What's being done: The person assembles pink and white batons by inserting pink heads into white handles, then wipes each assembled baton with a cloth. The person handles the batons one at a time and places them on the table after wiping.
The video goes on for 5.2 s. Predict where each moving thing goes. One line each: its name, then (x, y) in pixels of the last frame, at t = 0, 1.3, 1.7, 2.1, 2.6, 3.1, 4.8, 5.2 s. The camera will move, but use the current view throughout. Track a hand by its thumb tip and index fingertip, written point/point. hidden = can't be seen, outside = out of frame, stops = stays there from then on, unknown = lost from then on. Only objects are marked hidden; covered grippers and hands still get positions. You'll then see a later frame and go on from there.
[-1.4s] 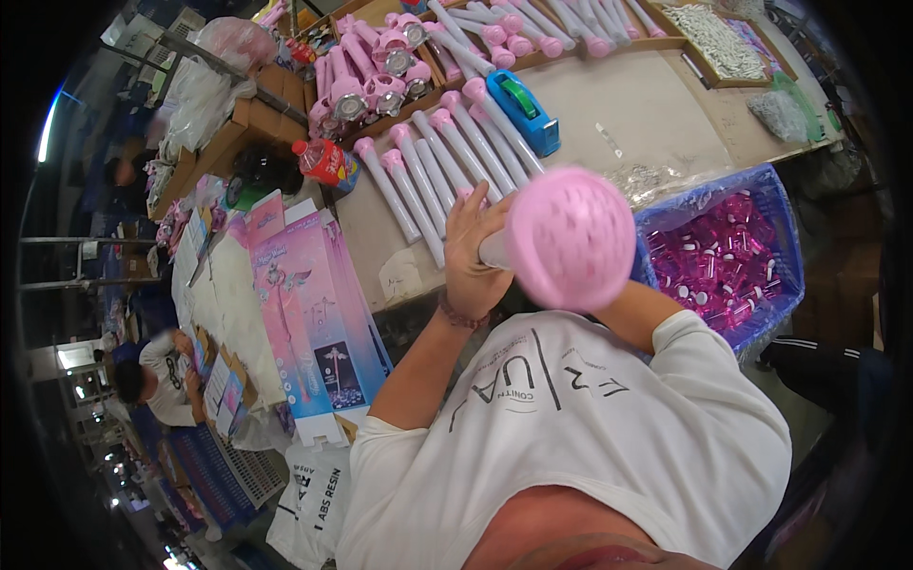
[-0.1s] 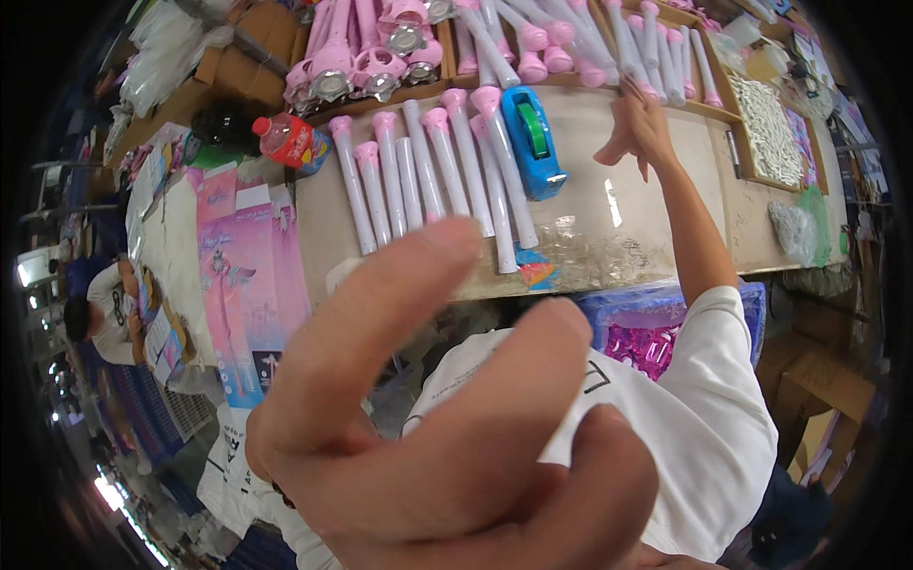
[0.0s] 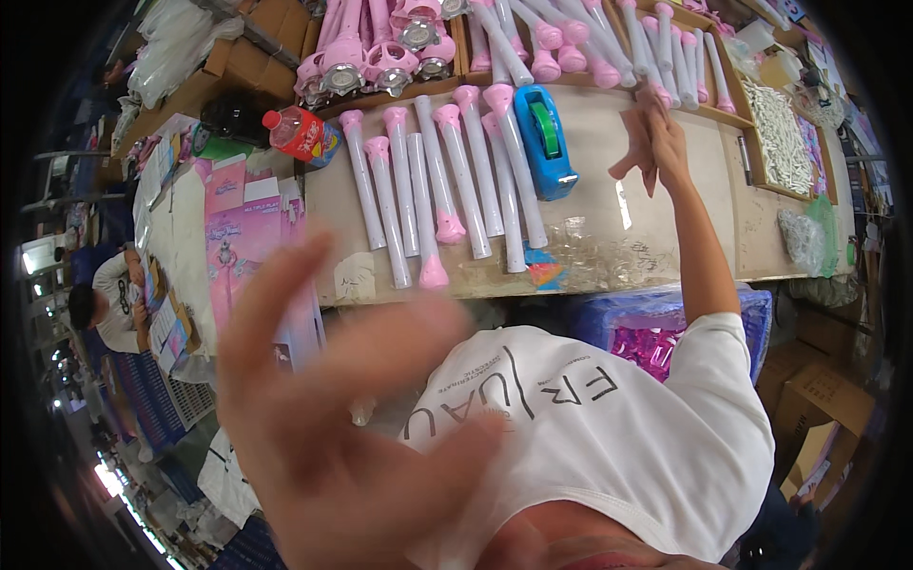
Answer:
brown wiping cloth: (636, 148) (528, 304) (567, 316) (502, 278) (498, 244) (575, 229) (438, 367) (490, 328)
white baton with pink head: (364, 180) (453, 344) (473, 294) (476, 300) (470, 290) (492, 244) (442, 271) (388, 218)
left hand: (433, 382)/(444, 363) (421, 415)/(418, 406) (404, 348)/(401, 331) (446, 387)/(441, 379) (452, 377)/(447, 366) (458, 315)/(440, 297) (410, 267)/(476, 247) (345, 220)/(379, 224)
right hand: (653, 109)/(642, 107) (533, 336)/(505, 313) (555, 267)/(536, 281) (594, 236)/(564, 253) (569, 213)/(528, 210) (569, 223)/(552, 194) (485, 328)/(476, 336) (513, 291)/(492, 277)

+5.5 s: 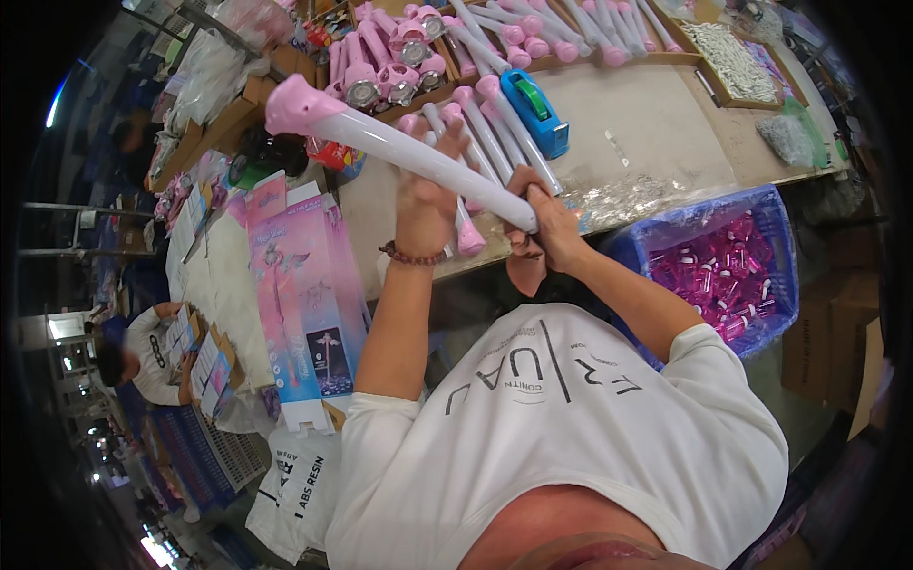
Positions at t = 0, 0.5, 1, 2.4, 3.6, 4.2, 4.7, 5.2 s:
brown wiping cloth: (525, 245) (516, 253) (604, 194) (546, 247) (587, 186) (615, 147) (557, 169) (538, 246)
white baton with pink head: (407, 154) (424, 163) (574, 72) hidden hidden hidden hidden hidden
white baton with pink head: (422, 194) (422, 194) (422, 194) (502, 285) (565, 240) (565, 223) (562, 226) (528, 196)
left hand: (434, 178)/(445, 135) (496, 205)/(497, 198) (518, 201)/(493, 180) (463, 315)/(456, 298) (560, 299)/(552, 276) (562, 298)/(546, 274) (576, 288)/(569, 287) (555, 300)/(561, 296)
right hand: (529, 188)/(507, 209) (508, 238)/(503, 234) (590, 144)/(592, 134) (548, 223)/(541, 250) (656, 149)/(618, 140) (635, 132)/(617, 114) (583, 173)/(562, 157) (545, 248)/(526, 250)

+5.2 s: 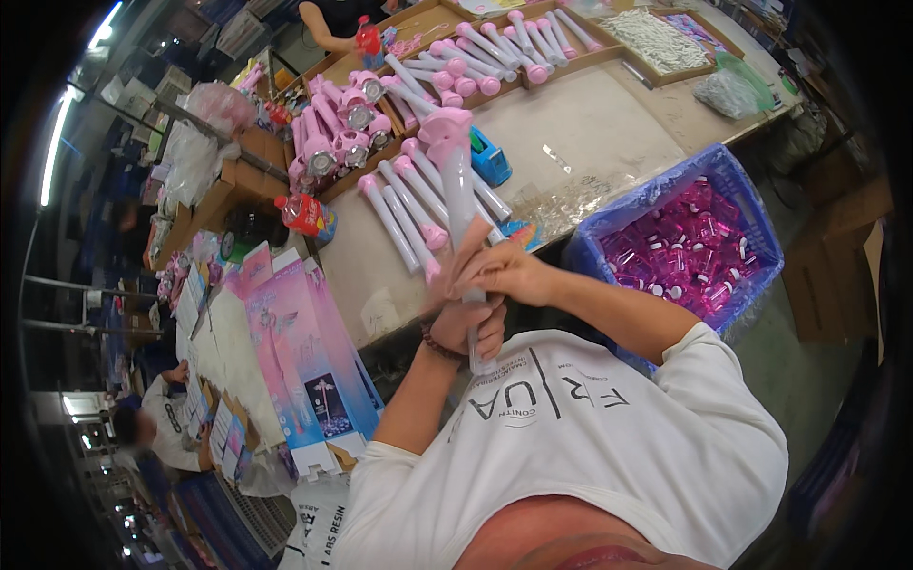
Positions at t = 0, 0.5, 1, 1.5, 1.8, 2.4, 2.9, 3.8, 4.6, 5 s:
brown wiping cloth: (468, 259) (478, 241) (504, 298) (467, 280) (468, 244) (515, 278) (526, 86) (539, 215) (625, 294) (597, 325)
white baton with pink head: (462, 221) (481, 209) (383, 227) (344, 239) (461, 333) (449, 176) (507, 31) hidden hidden hidden
white baton with pink head: (389, 224) (389, 224) (389, 224) (389, 224) (389, 224) (389, 224) (384, 214) (493, 290) (588, 326) (553, 343)
left hand: (496, 305)/(505, 301) (463, 269)/(442, 237) (326, 193)/(362, 179) (308, 220)/(331, 213) (484, 319)/(460, 289) (424, 215)/(415, 205) (409, 242)/(394, 246) (457, 340)/(459, 332) (549, 316)/(546, 295) (553, 347)/(594, 321)
right hand: (472, 259)/(460, 266) (496, 229)/(485, 245) (511, 286)/(507, 302) (469, 277)/(463, 292) (462, 242)/(453, 238) (491, 245)/(498, 217) (516, 61)/(518, 68) (544, 251)/(522, 244) (650, 275)/(624, 297) (598, 355)/(585, 340)

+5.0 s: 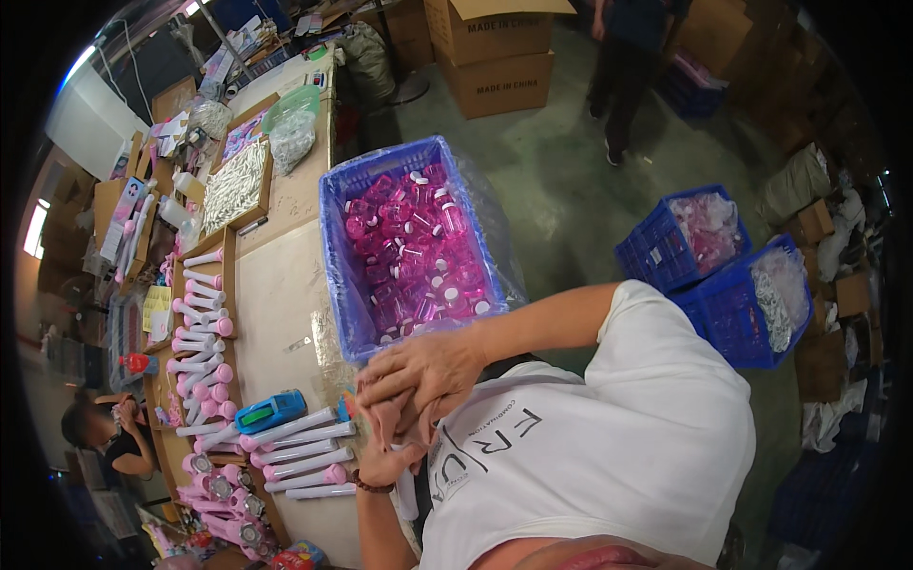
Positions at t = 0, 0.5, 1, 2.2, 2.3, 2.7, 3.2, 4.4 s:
brown wiping cloth: (392, 413) (420, 463) (427, 405) (371, 350) (373, 327) (367, 301) (365, 280) (374, 252)
white baton with pink head: (401, 453) (428, 477) (390, 457) (401, 402) (402, 388) (406, 376) (401, 358) (409, 342)
left hand: (424, 437)/(408, 396) (449, 466)/(452, 427) (430, 427)/(415, 417) (423, 401)/(417, 387) (417, 389)/(405, 374) (431, 395)/(413, 374) (426, 392)/(425, 396) (443, 405)/(430, 402)
right hand: (419, 419)/(405, 425) (432, 442)/(446, 435) (414, 387)/(440, 405) (386, 332)/(379, 369) (390, 320)/(375, 354) (389, 288)/(362, 318) (399, 246)/(369, 286) (410, 221)/(380, 265)

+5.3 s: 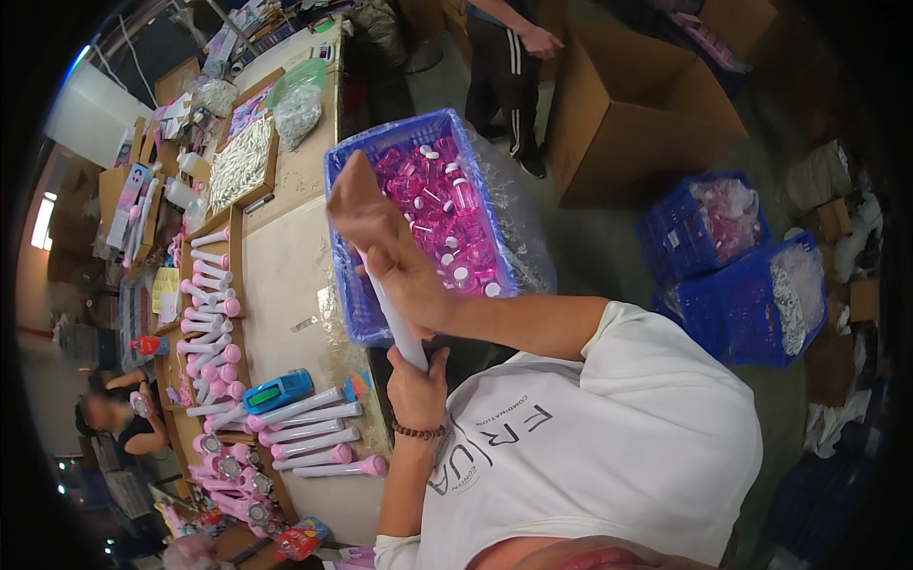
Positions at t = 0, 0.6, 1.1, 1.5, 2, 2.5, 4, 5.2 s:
brown wiping cloth: (364, 214) (343, 367) (356, 371) (373, 350) (367, 417) (375, 412) (410, 370) (507, 328)
white baton with pink head: (397, 316) (350, 348) (340, 331) (359, 314) (327, 402) (309, 412) (336, 445) (404, 280)
left hand: (438, 351)/(399, 344) (414, 401)/(412, 389) (405, 378)/(393, 372) (418, 382)/(397, 352) (284, 417)/(301, 349) (277, 402)/(287, 381) (321, 441)/(314, 421) (423, 384)/(418, 375)
right hand: (370, 261)/(353, 244) (347, 369)/(333, 375) (355, 388)/(342, 390) (379, 364)/(358, 364) (399, 430)/(407, 444) (402, 431)/(408, 425) (427, 384)/(415, 396) (479, 324)/(479, 312)

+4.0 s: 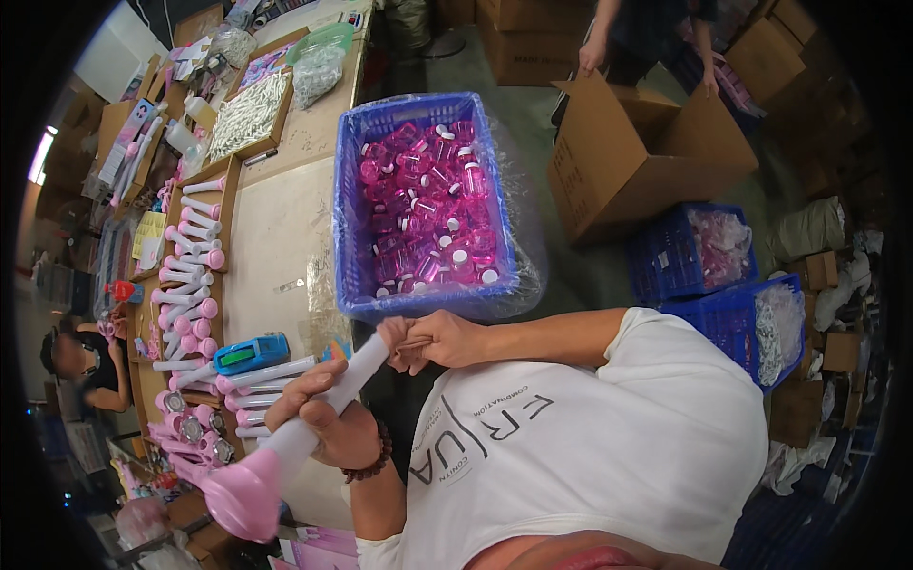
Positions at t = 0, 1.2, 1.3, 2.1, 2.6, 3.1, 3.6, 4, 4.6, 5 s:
brown wiping cloth: (404, 343) (506, 314) (509, 314) (648, 223) (549, 233) (475, 244) (400, 341) (216, 386) (270, 380) (283, 317)
white baton with pink head: (321, 413) (421, 243) (424, 237) (611, 149) (508, 135) (391, 164) (275, 445) (300, 480) (233, 449) (183, 310)
left hand: (313, 404)/(305, 382) (411, 360)/(405, 351) (414, 360)/(408, 351) (426, 356)/(420, 348) (455, 319)/(448, 313) (393, 322)/(389, 305) (344, 395)/(334, 383) (369, 461)/(359, 451) (298, 432)/(295, 425) (278, 374)/(263, 382)
right hand: (419, 360)/(406, 370) (480, 306)/(479, 294) (481, 302)/(481, 292) (630, 185)/(632, 173) (543, 181)/(539, 169) (445, 205)/(433, 214) (366, 315)/(378, 334) (237, 387)/(245, 396) (248, 357)/(262, 374) (255, 330)/(253, 320)

